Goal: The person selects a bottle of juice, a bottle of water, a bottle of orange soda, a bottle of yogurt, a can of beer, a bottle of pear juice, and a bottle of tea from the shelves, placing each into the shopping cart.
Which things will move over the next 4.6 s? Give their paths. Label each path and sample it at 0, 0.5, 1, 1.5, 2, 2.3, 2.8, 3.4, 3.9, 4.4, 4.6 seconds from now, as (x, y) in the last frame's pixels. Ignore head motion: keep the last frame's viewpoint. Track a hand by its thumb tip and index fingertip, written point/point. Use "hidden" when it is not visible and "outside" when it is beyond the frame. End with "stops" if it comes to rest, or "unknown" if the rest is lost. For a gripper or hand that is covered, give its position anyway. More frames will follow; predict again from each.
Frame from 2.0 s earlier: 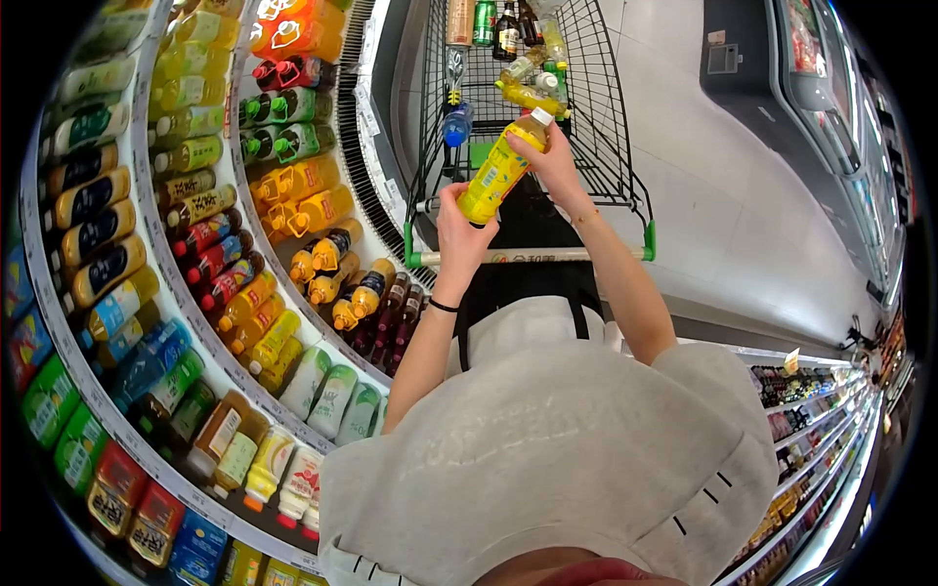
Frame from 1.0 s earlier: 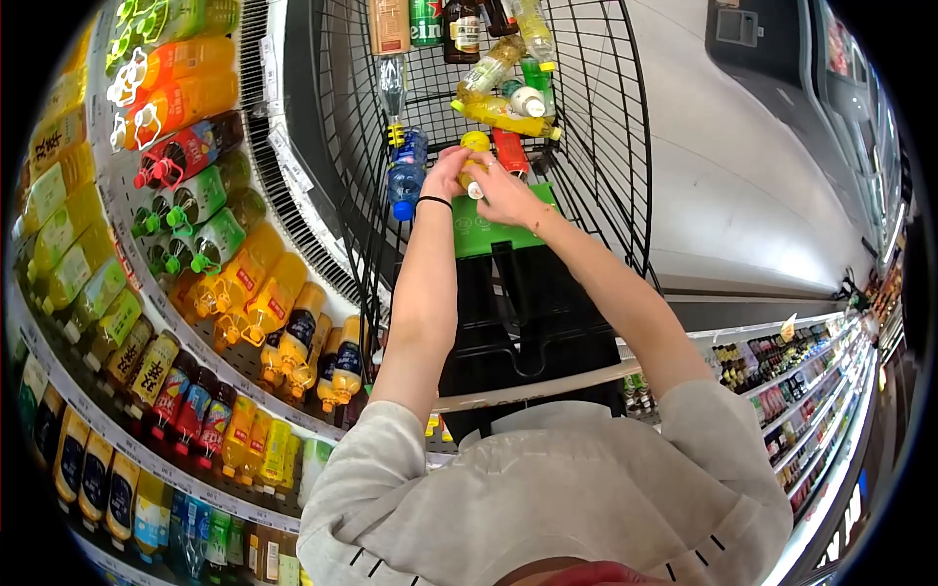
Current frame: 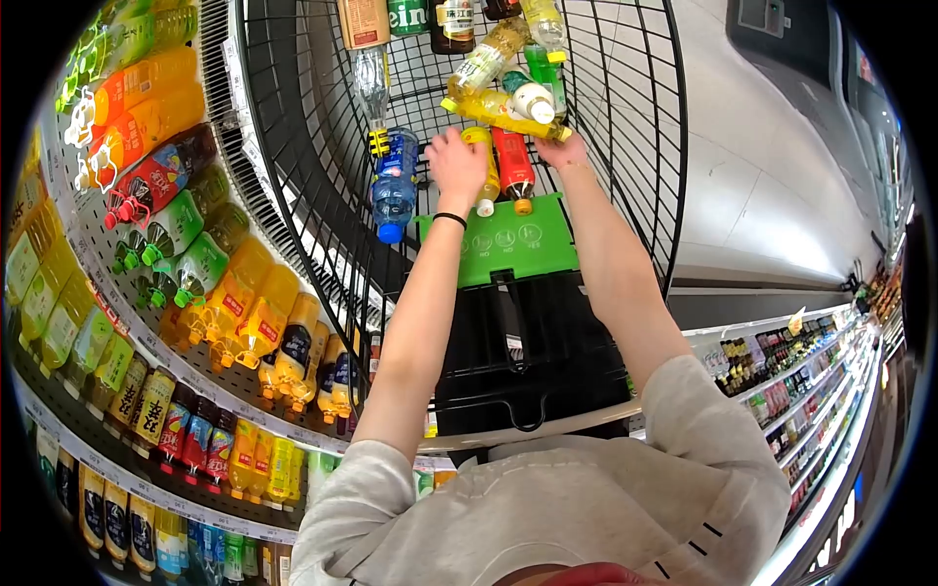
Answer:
green tea bottle with green cap: (545, 81) (554, 92) (567, 109) (576, 322) outside outside outside outside outside (255, 580) (252, 576)
left hand: (483, 144)/(453, 127) (554, 128)/(536, 88) (544, 147)/(512, 96) (529, 275)/(513, 225) (497, 545)/(457, 542) outside outside outside (279, 585)/outside (261, 579)/outside (255, 570)/(259, 583)
right hand: (561, 126)/(549, 117) (571, 125)/(558, 116) (580, 126)/(577, 135) (579, 315)/(607, 298) outside outside outside outside outside outside (266, 584)/outside

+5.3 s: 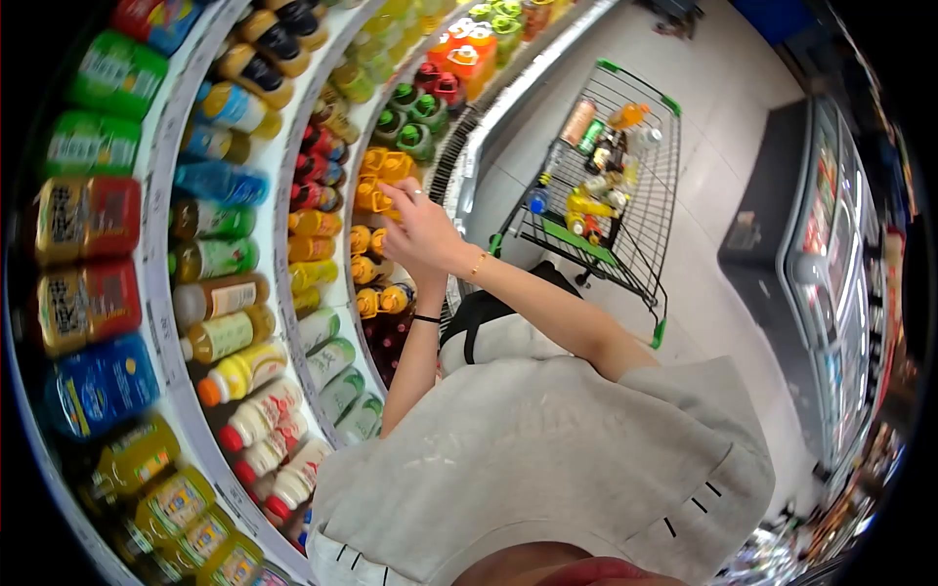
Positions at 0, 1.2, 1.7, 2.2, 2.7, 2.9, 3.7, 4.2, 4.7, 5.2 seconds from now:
shopping cart with green trim: (604, 190) (611, 196) (619, 182) (620, 155) (618, 147) (616, 144) stops
left hand: (432, 225)/(407, 215) (538, 262)/(522, 267) (545, 236)/(529, 242) (545, 213)/(533, 216) (542, 185)/(528, 190) (542, 181)/(528, 186) (540, 171)/(526, 176) (543, 164)/(528, 173) (543, 163)/(527, 172) (543, 151)/(534, 161)
right hand: (388, 222)/(386, 189) (629, 310)/(628, 322) (634, 292)/(631, 305) (633, 268)/(633, 281) (629, 250)/(630, 266) (628, 247)/(629, 262) (624, 242)/(625, 257) (622, 235)/(621, 248) (624, 232)/(624, 240) (612, 222)/(611, 228)

